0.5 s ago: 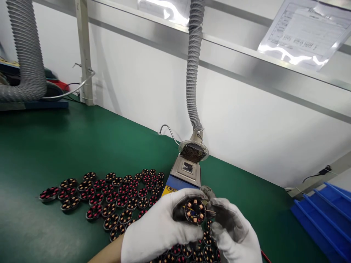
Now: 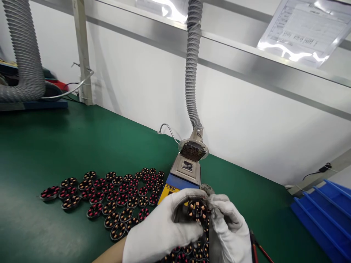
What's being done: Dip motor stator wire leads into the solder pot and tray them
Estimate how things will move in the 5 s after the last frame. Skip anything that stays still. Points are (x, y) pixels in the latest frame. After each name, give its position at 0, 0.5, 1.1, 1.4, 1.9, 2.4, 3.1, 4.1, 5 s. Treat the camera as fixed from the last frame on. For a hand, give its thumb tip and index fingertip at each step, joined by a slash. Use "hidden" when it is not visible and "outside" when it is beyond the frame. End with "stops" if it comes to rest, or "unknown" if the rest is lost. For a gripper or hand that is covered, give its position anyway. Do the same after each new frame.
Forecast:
motor stator with copper-colored windings: (197, 210) (195, 218) (196, 217) (192, 210) (191, 201) (191, 204) (192, 199) (197, 204) (200, 196)
left hand: (206, 229)/(206, 197) (206, 231)/(213, 211) (198, 225)/(210, 202) (203, 233)/(203, 200) (209, 223)/(200, 190) (196, 208)/(198, 193) (198, 205)/(196, 195) (183, 196)/(183, 182) (178, 187)/(179, 180)
right hand: (215, 208)/(214, 213) (212, 208)/(212, 214) (225, 205)/(220, 204) (233, 211)/(228, 201) (200, 206)/(192, 186) (198, 201)/(189, 192) (195, 205)/(193, 188) (209, 202)/(195, 197) (193, 203)/(204, 189)

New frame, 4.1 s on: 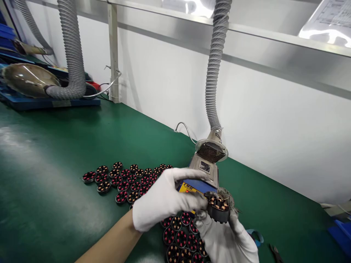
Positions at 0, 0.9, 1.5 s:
motor stator with copper-colored windings: (218, 207) (224, 200) (218, 210)
left hand: (211, 199)/(210, 184) (206, 189)/(207, 182) (219, 191)/(212, 181)
right hand: (232, 209)/(216, 201) (217, 206)/(229, 194) (208, 211)/(225, 211)

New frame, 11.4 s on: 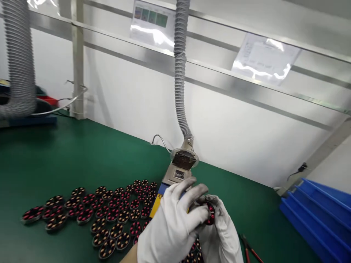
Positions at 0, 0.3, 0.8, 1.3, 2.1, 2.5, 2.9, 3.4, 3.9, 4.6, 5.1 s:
motor stator with red windings: (206, 213) (199, 209) (191, 210) (194, 215) (192, 219) (197, 235) (194, 224) (192, 224) (195, 229) (190, 209) (188, 213)
left hand: (195, 215)/(205, 209) (196, 223)/(197, 193) (189, 210)/(194, 202) (187, 212)/(194, 212) (188, 215)/(188, 218) (200, 253)/(195, 233) (201, 232)/(197, 199) (197, 229)/(201, 209) (189, 220)/(203, 206) (195, 227)/(195, 192) (192, 221)/(198, 207)
right hand: (212, 205)/(205, 197) (208, 211)/(204, 198) (197, 227)/(197, 203) (233, 212)/(226, 210) (229, 216)/(226, 211) (206, 230)/(205, 228) (206, 216)/(206, 219) (206, 217)/(207, 217) (208, 221)/(210, 218) (196, 213)/(187, 198) (195, 211)/(187, 204)

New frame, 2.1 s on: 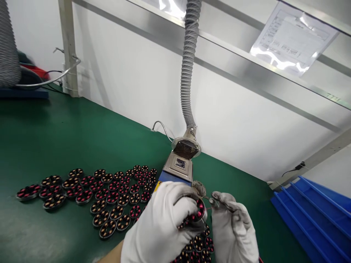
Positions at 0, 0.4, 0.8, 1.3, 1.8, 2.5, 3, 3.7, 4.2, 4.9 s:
motor stator with red windings: (196, 212) (201, 228) (199, 217) (198, 219) (201, 224) (194, 202) (193, 206) (190, 204) (188, 202) (197, 200)
left hand: (193, 209)/(195, 212) (205, 247)/(200, 227) (207, 227)/(205, 194) (206, 227)/(213, 208) (196, 216)/(216, 204) (201, 222)/(202, 186) (201, 218)/(207, 204) (197, 206)/(202, 203) (188, 198)/(194, 201) (173, 180)/(176, 180)
right hand: (238, 214)/(234, 207) (214, 227)/(211, 223) (212, 211)/(213, 215) (214, 213)/(214, 213) (217, 218)/(218, 214) (202, 208)/(192, 190) (200, 205)/(190, 196) (190, 204)/(185, 193) (193, 203)/(190, 190) (206, 203)/(198, 193)

